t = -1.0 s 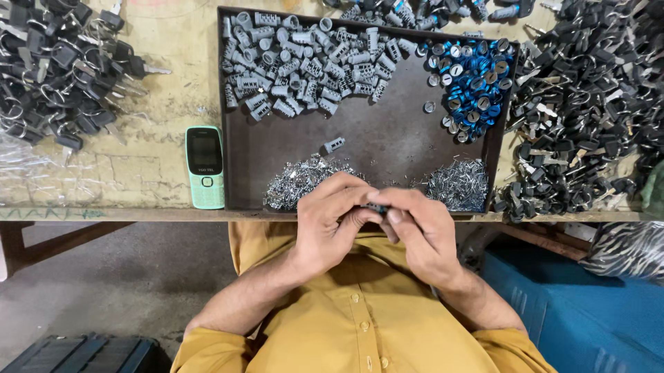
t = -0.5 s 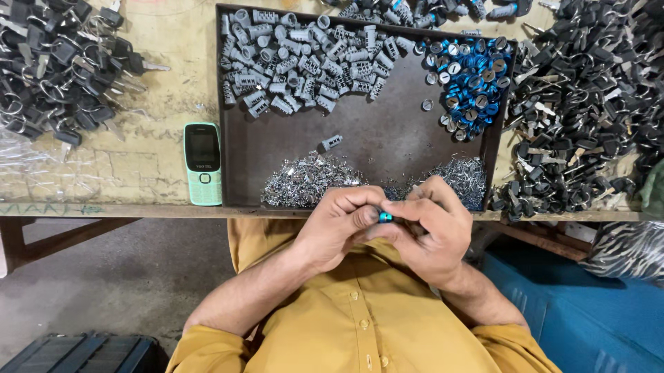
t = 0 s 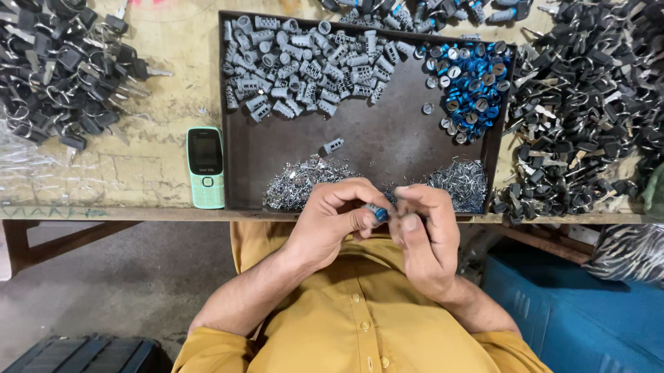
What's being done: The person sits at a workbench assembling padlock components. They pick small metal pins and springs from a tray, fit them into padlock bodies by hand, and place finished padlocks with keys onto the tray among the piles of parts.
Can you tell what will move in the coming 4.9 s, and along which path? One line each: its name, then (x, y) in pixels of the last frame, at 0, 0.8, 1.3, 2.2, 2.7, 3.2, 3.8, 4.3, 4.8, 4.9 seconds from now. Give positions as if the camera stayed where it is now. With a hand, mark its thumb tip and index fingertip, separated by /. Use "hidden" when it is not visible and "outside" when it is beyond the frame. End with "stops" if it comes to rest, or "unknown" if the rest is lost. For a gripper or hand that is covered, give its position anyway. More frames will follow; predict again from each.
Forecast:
lock cylinder with blue cap and black keys: (383, 210) (372, 127) (382, 118) stops
left hand: (377, 214)/(383, 211) (296, 192)/(285, 178) (202, 199)/(179, 185) (201, 188)/(194, 188) (197, 181)/(190, 181) (193, 193)/(188, 193) (370, 233)/(366, 217) (378, 238)/(374, 235) (360, 216)/(351, 215) (358, 215)/(349, 214)
right hand: (408, 219)/(407, 193) (383, 137)/(373, 115) (508, 179)/(523, 156) (507, 181)/(512, 168) (507, 180)/(511, 175) (404, 186)/(408, 177) (383, 226)/(383, 218) (381, 234)/(393, 219) (416, 172)/(418, 159) (422, 162)/(424, 153)

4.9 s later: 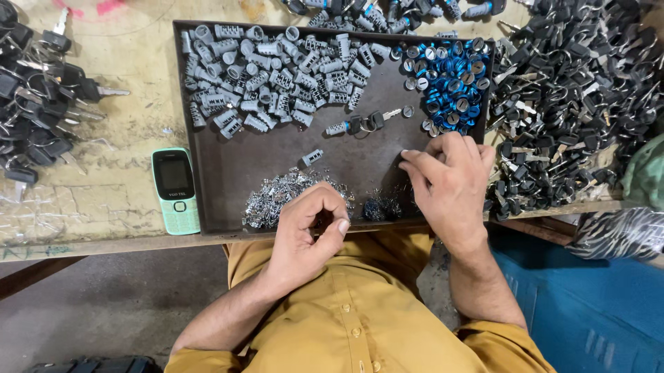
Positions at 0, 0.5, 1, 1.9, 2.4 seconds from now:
left hand: (345, 223)/(335, 223) (372, 217)/(366, 221) (374, 221)/(371, 224) (366, 224)/(358, 224) (375, 221)/(374, 226)
right hand: (406, 163)/(406, 154) (388, 218)/(389, 215) (392, 222)/(390, 219) (461, 191)/(469, 187) (388, 228)/(398, 225)

